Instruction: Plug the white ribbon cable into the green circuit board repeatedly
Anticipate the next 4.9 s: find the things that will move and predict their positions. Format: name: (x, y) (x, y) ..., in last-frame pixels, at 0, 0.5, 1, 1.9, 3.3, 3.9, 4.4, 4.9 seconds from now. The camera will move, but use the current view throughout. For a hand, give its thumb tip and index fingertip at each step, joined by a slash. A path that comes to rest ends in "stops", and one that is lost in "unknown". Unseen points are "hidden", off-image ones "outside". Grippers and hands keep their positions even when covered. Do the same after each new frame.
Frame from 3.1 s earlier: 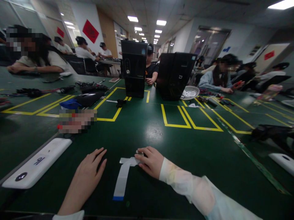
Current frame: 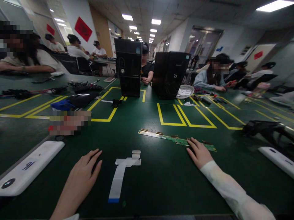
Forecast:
white ribbon cable: (120, 172) (120, 172) (120, 172) (120, 172) (139, 164) stops
long green circuit board: (175, 139) (136, 141) stops
left hand: (101, 162)/(100, 152) (101, 162)/(100, 152) (101, 162)/(101, 152) (100, 162)/(100, 152) (153, 173)/(152, 152) (154, 173)/(152, 151) (151, 168)/(152, 151) (146, 163)/(150, 150)
right hand: (188, 148)/(187, 141) (148, 151)/(152, 140) (142, 152)/(147, 138) (158, 151)/(154, 143) (156, 152)/(152, 143) stops

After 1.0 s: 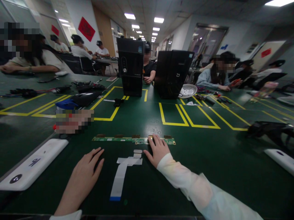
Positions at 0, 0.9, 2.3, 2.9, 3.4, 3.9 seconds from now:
white ribbon cable: (121, 171) (121, 171) (140, 163) stops
left hand: (103, 161)/(103, 150) (103, 161)/(103, 150) (154, 172)/(154, 151) (155, 172)/(154, 150) (152, 167)/(154, 150) (147, 162)/(151, 150)
right hand: (144, 151)/(148, 137) (160, 151)/(155, 142) (158, 151)/(154, 143) stops

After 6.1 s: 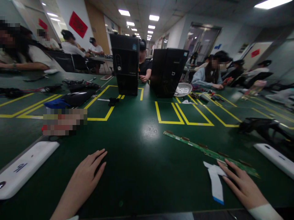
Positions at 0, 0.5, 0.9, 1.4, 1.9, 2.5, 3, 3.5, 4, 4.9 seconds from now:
white ribbon cable: (214, 175) (219, 156) (216, 138) (217, 133) (218, 138) (184, 141) (136, 158) (119, 171) stops
long green circuit board: (204, 150) (229, 148) (229, 136) stops
right hand: (225, 177)/(217, 163) (229, 159)/(232, 154) (227, 141)/(232, 143) (227, 137)/(232, 140) (227, 139)/(231, 141) (191, 142)/(189, 135) (145, 156)/(143, 143) (128, 174)/(129, 151) (164, 136)/(166, 124) (222, 136)/(231, 138)

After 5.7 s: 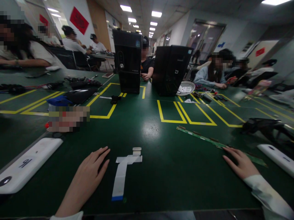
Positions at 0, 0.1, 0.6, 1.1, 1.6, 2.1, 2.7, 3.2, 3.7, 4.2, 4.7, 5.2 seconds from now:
white ribbon cable: (122, 170) (122, 170) (122, 170) (122, 170) (122, 170) (122, 170) (123, 170) (137, 165) (140, 160) stops
long green circuit board: (216, 144) (208, 140) (166, 131) (144, 134) (137, 136) (138, 136) (139, 135) (135, 136) stops
left hand: (108, 162)/(109, 150) (108, 162)/(109, 150) (108, 162)/(109, 150) (108, 162)/(108, 150) (109, 162)/(109, 150) (108, 161)/(109, 149) (135, 168)/(140, 154) (152, 168)/(154, 152) (156, 164)/(154, 148) (156, 162)/(154, 147) (157, 162)/(154, 147) (153, 159)/(154, 146)
right hand: (224, 156)/(222, 148) (216, 153)/(213, 145) (174, 140)/(172, 133) (150, 147)/(151, 136) (143, 149)/(145, 137) (158, 146)/(153, 137) (164, 144)/(159, 137) (159, 148)/(155, 140) stops

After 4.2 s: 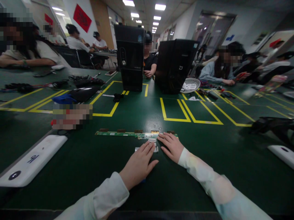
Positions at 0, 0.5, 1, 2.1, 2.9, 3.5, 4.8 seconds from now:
white ribbon cable: (142, 158) (142, 158) (142, 157) (141, 157) (142, 158) (191, 171) hidden
long green circuit board: (137, 134) (138, 134) (138, 134) (138, 137) (137, 138) (187, 148) hidden
left hand: (158, 161)/(156, 146) (159, 161)/(156, 146) (156, 158)/(156, 145) (116, 156)/(118, 146) stops
right hand: (162, 147)/(157, 138) (162, 147)/(157, 138) (163, 147)/(157, 139) (163, 147)/(157, 138) (153, 154)/(148, 144) (204, 174)/(197, 159) unknown

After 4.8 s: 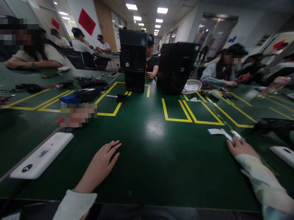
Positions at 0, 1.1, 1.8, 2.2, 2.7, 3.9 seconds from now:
white ribbon cable: hidden (206, 128) (140, 147) (130, 164) stops
long green circuit board: hidden (235, 131) (235, 131) (235, 131) (235, 131) (230, 143)

